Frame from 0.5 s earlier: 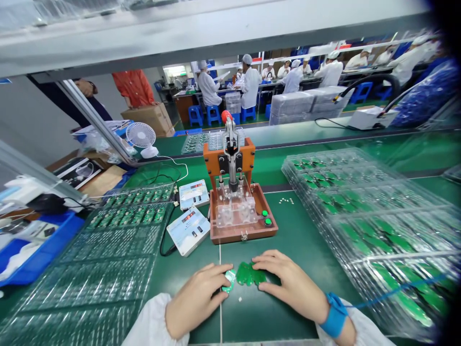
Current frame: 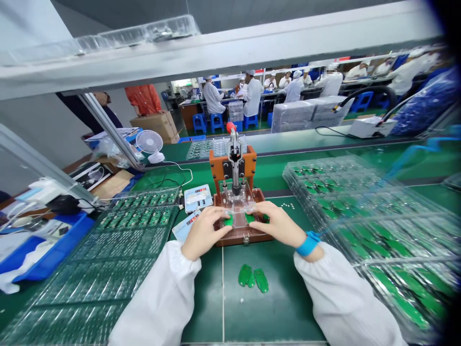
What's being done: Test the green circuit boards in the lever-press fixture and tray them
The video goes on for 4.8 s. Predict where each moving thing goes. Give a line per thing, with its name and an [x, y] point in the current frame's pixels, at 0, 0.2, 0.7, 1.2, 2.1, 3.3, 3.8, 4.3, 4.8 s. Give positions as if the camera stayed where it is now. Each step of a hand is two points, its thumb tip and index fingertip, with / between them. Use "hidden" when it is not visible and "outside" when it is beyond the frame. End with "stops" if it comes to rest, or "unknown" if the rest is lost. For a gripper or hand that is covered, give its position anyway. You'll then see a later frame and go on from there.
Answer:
red-handled press lever: [230, 128] [230, 128] [230, 128] [230, 128] [231, 155] [235, 176] [236, 178] stops
left hand: [228, 225]/[229, 220] [231, 223]/[231, 218] [231, 222]/[232, 219] [239, 236]/[243, 237] [260, 258]/[265, 255] [261, 258]/[265, 256] [262, 259]/[265, 257] [262, 260]/[265, 257] [253, 256]/[252, 258]
right hand: [250, 223]/[246, 214] [246, 221]/[242, 212] [246, 222]/[244, 217] [269, 187]/[262, 185] [239, 161]/[220, 134] [251, 198]/[236, 187] [253, 194]/[237, 187] stops

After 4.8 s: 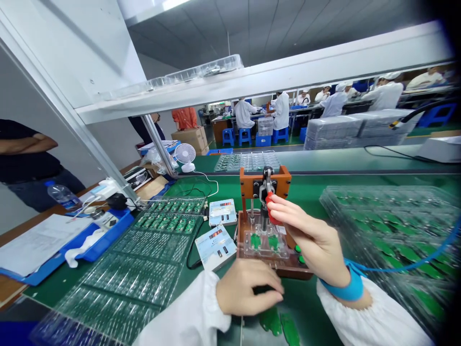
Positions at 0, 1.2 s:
left hand: [283, 296]/[281, 297] [219, 253]/[220, 217]

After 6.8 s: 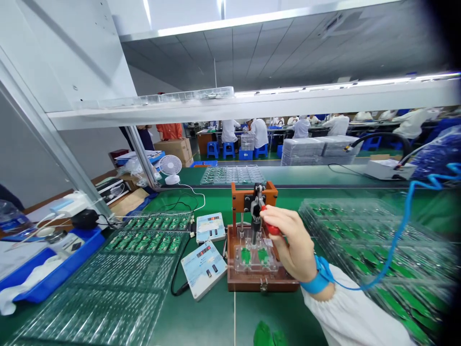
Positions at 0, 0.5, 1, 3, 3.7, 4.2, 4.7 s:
red-handled press lever: [269, 220] [256, 163] stops
green oval circuit board: [263, 256] [263, 256] [263, 256] outside outside hidden hidden
right hand: [271, 233]/[261, 216] [250, 150]/[247, 161] [288, 205]/[285, 201] outside outside outside outside

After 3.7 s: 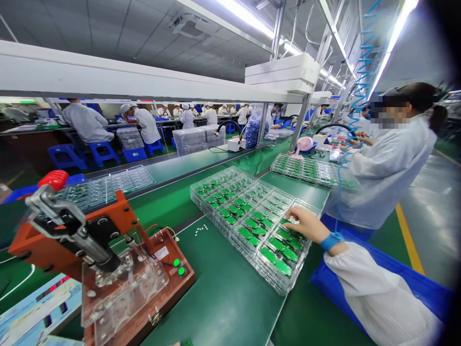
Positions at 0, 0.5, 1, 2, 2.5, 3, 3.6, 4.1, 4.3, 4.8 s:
red-handled press lever: [55, 181] [55, 181] [55, 181] [55, 181] [55, 181] [57, 184] outside [59, 275] [65, 274] [68, 274]
green oval circuit board: outside outside outside [118, 314] [111, 320] stops
green oval circuit board: outside outside outside [147, 291] [133, 300] [133, 300] [133, 300] [133, 300] [133, 300] hidden
right hand: [282, 221]/[289, 221] outside outside [148, 300]/[147, 287] [157, 267]/[155, 261] [49, 160]/[60, 173] [32, 294]/outside [106, 296]/[23, 324] [104, 298]/[35, 313] [103, 302]/[39, 312]

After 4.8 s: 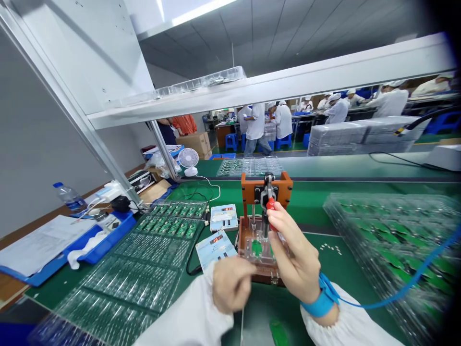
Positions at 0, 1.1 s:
left hand: [246, 270]/[256, 268] [220, 257]/[223, 220]

